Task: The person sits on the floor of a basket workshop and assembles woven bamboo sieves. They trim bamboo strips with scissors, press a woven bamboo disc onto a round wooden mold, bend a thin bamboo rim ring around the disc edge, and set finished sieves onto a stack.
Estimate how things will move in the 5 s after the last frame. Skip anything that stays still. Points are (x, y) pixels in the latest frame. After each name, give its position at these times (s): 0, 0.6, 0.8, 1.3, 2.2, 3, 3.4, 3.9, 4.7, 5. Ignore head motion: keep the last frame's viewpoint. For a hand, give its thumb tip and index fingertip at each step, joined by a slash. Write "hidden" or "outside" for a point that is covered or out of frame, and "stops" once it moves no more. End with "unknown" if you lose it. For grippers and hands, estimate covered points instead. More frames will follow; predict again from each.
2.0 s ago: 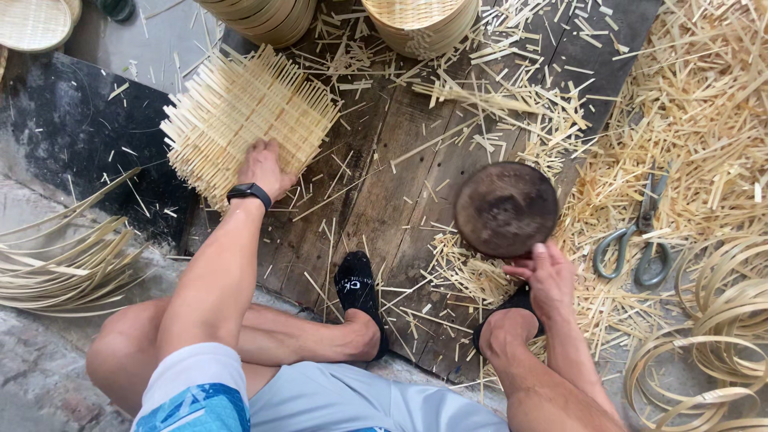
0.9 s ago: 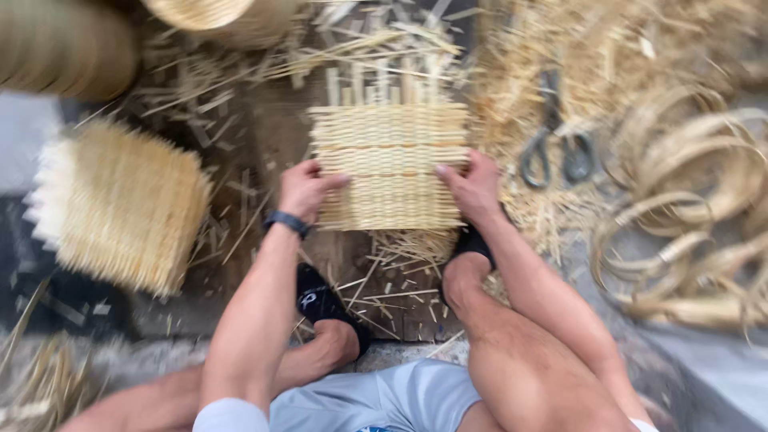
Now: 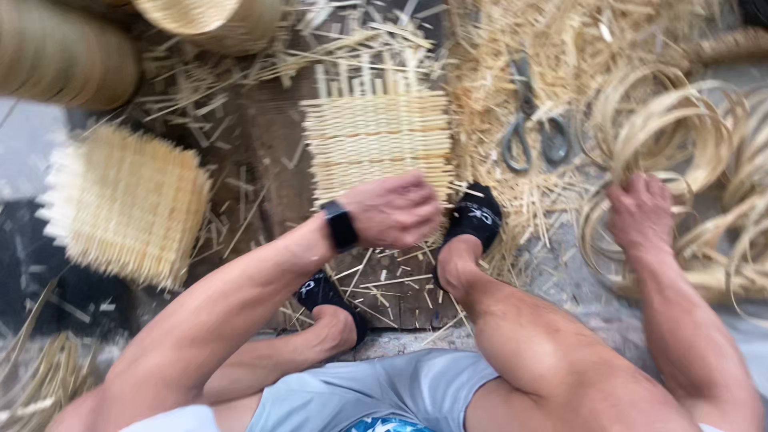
woven bamboo mat: (378, 146) (378, 146) (378, 146) (378, 146) (378, 146) (378, 146) (378, 146) (378, 146) (374, 123) (361, 142)
thin bamboo rim ring: (634, 234) (563, 223) (437, 241) (377, 144) (379, 152) (385, 149) (384, 145) (389, 145) (396, 150) (388, 161)
left hand: (416, 223)/(426, 212) (477, 219)/(490, 187) (376, 93)/(425, 148) (269, 111)/(309, 111) (304, 121)/(309, 148) (339, 152)/(332, 148) (339, 148)/(332, 145) (341, 149)/(332, 144) (384, 104)/(385, 97) (381, 103)/(385, 112)
right hand: (617, 205)/(609, 196) (568, 166)/(561, 151) (414, 193)/(412, 175) (428, 82)/(420, 96) (453, 92)/(464, 132) (433, 136)/(434, 130) (432, 135)/(434, 130) (435, 138)/(441, 131) (370, 206)/(365, 155) (383, 120)/(382, 106)

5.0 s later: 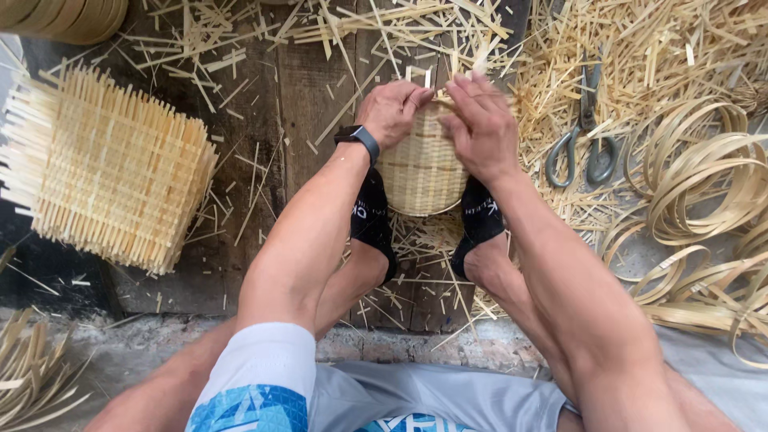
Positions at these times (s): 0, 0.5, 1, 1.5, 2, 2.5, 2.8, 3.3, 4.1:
woven bamboo mat: (425, 162) (430, 162) (475, 143) (483, 119) (489, 102) (483, 107) (483, 108) (481, 109) (448, 115)
round wooden mold: hidden hidden (429, 149) (430, 163) (435, 152) (445, 159) (443, 160) (440, 157) (431, 164)
grey metal scissors: (584, 134) (584, 134) (584, 134) (563, 145) (531, 225) (518, 170) (523, 159) (504, 146) (507, 146)
left hand: (425, 92)/(425, 100) (424, 114)/(403, 95) (434, 180)/(455, 169) (453, 202)/(464, 139) (467, 169)/(426, 115) (476, 185)/(448, 128) (467, 189)/(452, 123) (472, 181)/(454, 126) (428, 214)/(471, 166)
right hand: (432, 120)/(433, 102) (501, 74)/(483, 71) (595, 174)/(595, 167) (543, 177)/(564, 161) (515, 233)/(536, 210) (518, 188)/(551, 174) (531, 174)/(552, 163) (529, 159)/(546, 152) (527, 154)/(539, 147)

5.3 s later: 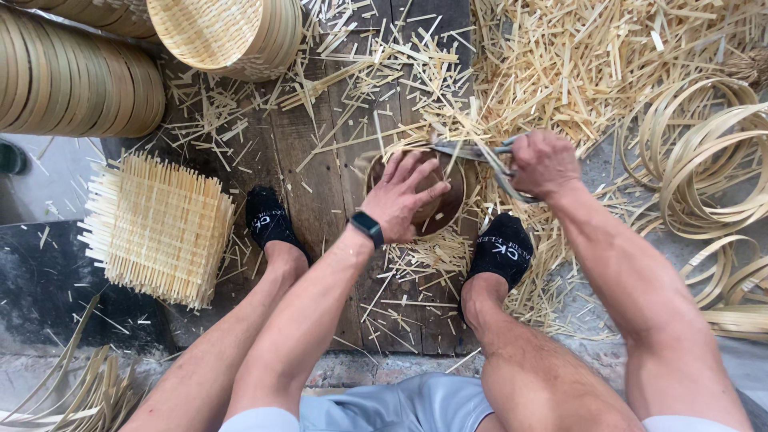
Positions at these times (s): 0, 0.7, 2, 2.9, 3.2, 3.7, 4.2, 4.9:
round wooden mold: (416, 192) (416, 183) (414, 195) (418, 186) (417, 188) (434, 206) (430, 201) (424, 192)
thin bamboo rim ring: hidden hidden hidden hidden hidden (434, 206) (430, 202) (424, 193)
grey metal scissors: (490, 156) (482, 151) (485, 165) (618, 102) (623, 33) (564, 128) stops
left hand: (405, 223)/(451, 184) (444, 202)/(408, 147) (427, 227)/(453, 194) (440, 217)/(438, 165) (398, 153)/(378, 138) (437, 151)/(427, 148) (393, 172)/(385, 169) (391, 206)/(396, 205)
right hand: (519, 151)/(532, 157) (507, 165)/(526, 149) (521, 162)/(525, 159) (588, 117)/(621, 112) (586, 67)/(622, 71) (468, 175)/(469, 177) (470, 195)/(477, 196) (468, 201)/(466, 208)

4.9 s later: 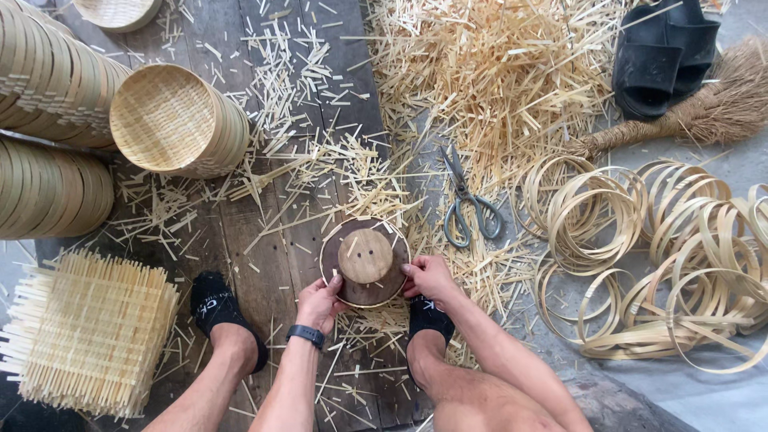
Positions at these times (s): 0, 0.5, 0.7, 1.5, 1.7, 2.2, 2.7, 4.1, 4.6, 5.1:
woven bamboo mat: hidden hidden hidden (361, 256) (330, 245) (343, 240) (162, 77) (158, 117) stops
round wooden mold: (365, 262) (363, 261) (361, 259) (403, 266) (466, 241) (504, 275) (502, 269) (527, 305) stops
thin bamboo rim ring: (365, 263) (363, 262) (361, 260) (362, 254) (331, 244) (344, 239) (174, 78) hidden hidden hidden
left hand: (337, 278)/(341, 277) (351, 291)/(348, 283) (347, 287)/(344, 279) (326, 242)/(331, 233) (279, 253)/(292, 248) (315, 283)/(346, 266) (201, 132)/(211, 124) (299, 319)/(285, 319) (350, 235)/(339, 235) (299, 281)/(289, 280)
right hand: (402, 265)/(402, 271) (401, 266)/(400, 271) (399, 262)/(399, 265) (421, 271)/(411, 242) (477, 253)/(486, 221) (482, 279)/(525, 249) (489, 270)/(529, 241) outside (319, 335)/(365, 306) (323, 330)/(359, 293)

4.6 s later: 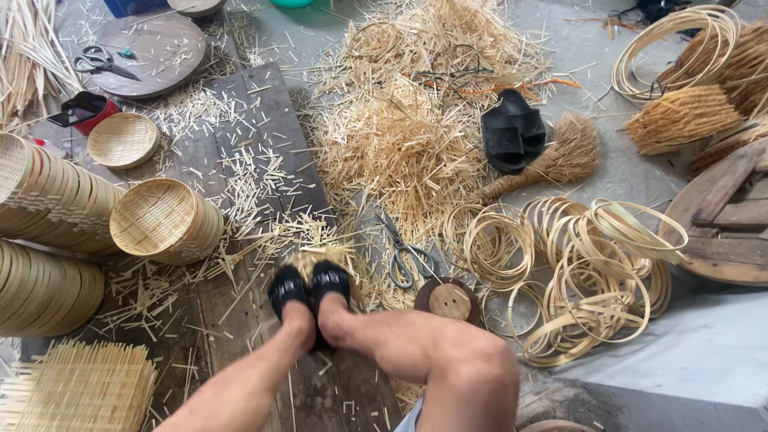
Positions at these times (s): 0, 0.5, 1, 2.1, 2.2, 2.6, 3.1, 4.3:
round wooden mold: (449, 305) (449, 305) (449, 305) (449, 305) (449, 305) (443, 304) (409, 302) (311, 306)
left hand: (307, 289)/(300, 296) (267, 337)/(258, 343) (234, 366)/(221, 372) (322, 205)/(318, 210) (309, 245)/(304, 249) (226, 407)/(212, 410) (285, 334)/(279, 329) (288, 318)/(281, 320)
right hand: (275, 331)/(312, 313) (283, 346)/(312, 316) (282, 280)/(309, 246) (390, 395)/(411, 342) (400, 395)/(423, 343) (419, 334)/(447, 294) (419, 312)/(428, 288) (341, 298)/(351, 308)

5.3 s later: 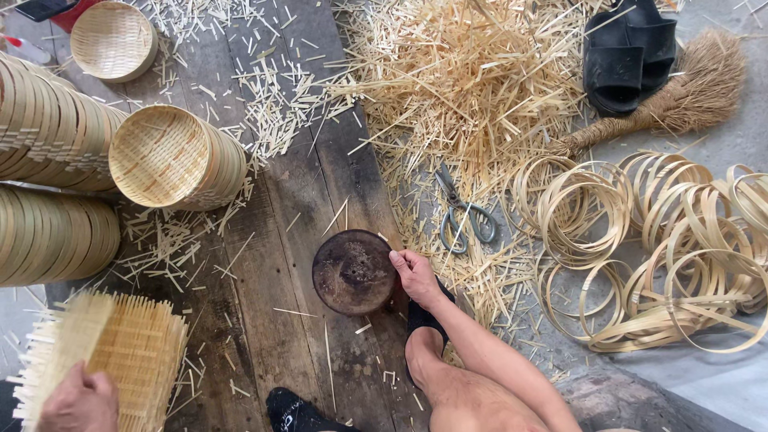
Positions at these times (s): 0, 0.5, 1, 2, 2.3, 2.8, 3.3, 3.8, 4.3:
woven bamboo mat: (66, 354) (357, 261) (355, 262) (337, 254) (340, 259) (342, 264) (334, 288) stops
thin bamboo rim ring: hidden hidden hidden hidden hidden (596, 228) (635, 267) (497, 270) (412, 377)
left hand: (88, 375)/(84, 359) (369, 316)/(373, 298) (318, 280)/(309, 274) (351, 315)/(357, 267) (353, 319)/(353, 277) (350, 310)/(347, 263) (355, 287)/(345, 256) (378, 268)/(397, 237) (310, 295)/(357, 302)
right hand: (392, 254)/(390, 264) (402, 253)/(400, 249) (396, 260)/(400, 253) (379, 260)/(389, 251) (487, 226)/(507, 221) (584, 252)/(585, 252) (656, 263)/(657, 258) (604, 242)/(603, 271) (365, 325)/(370, 306)

